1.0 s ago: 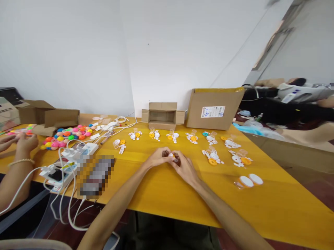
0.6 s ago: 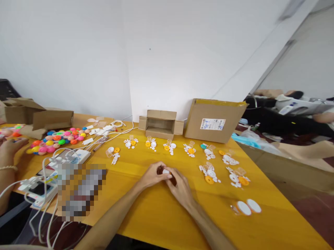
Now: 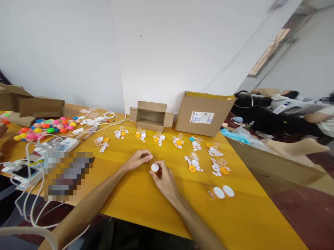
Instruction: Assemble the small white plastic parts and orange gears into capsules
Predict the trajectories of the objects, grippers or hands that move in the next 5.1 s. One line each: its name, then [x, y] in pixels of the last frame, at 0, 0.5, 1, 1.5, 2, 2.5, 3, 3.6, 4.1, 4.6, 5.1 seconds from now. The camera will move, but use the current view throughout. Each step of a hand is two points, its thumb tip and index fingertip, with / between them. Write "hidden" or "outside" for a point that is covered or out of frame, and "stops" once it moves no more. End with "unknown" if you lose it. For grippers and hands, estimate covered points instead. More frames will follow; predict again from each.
clear capsule with white lid: [155, 168] [176, 175] [214, 180] [225, 187] [227, 188] [228, 193] [225, 194] stops
bunch of white parts, orange gear and clear cup: [102, 143] [102, 143] [102, 143] [102, 143] [102, 143] [102, 143] hidden hidden hidden hidden [148, 160]
left hand: [154, 158]/[151, 161] [156, 159]/[153, 161] [156, 157]/[152, 160] [155, 157]/[151, 160] [155, 158]/[154, 160] [147, 152]/[150, 151] [117, 138]/[114, 135] [116, 140]/[115, 142] [129, 153]/[131, 154] [155, 165]/[162, 161] [147, 159]/[154, 153]
right hand: [152, 172]/[152, 168] [173, 178]/[171, 170] [207, 178]/[209, 174] [215, 184]/[218, 182] [215, 186]/[221, 179] [216, 189]/[224, 174] [190, 192]/[190, 180] [181, 192]/[175, 184] [174, 190]/[167, 181] [161, 169]/[158, 162] [150, 160]/[148, 155]

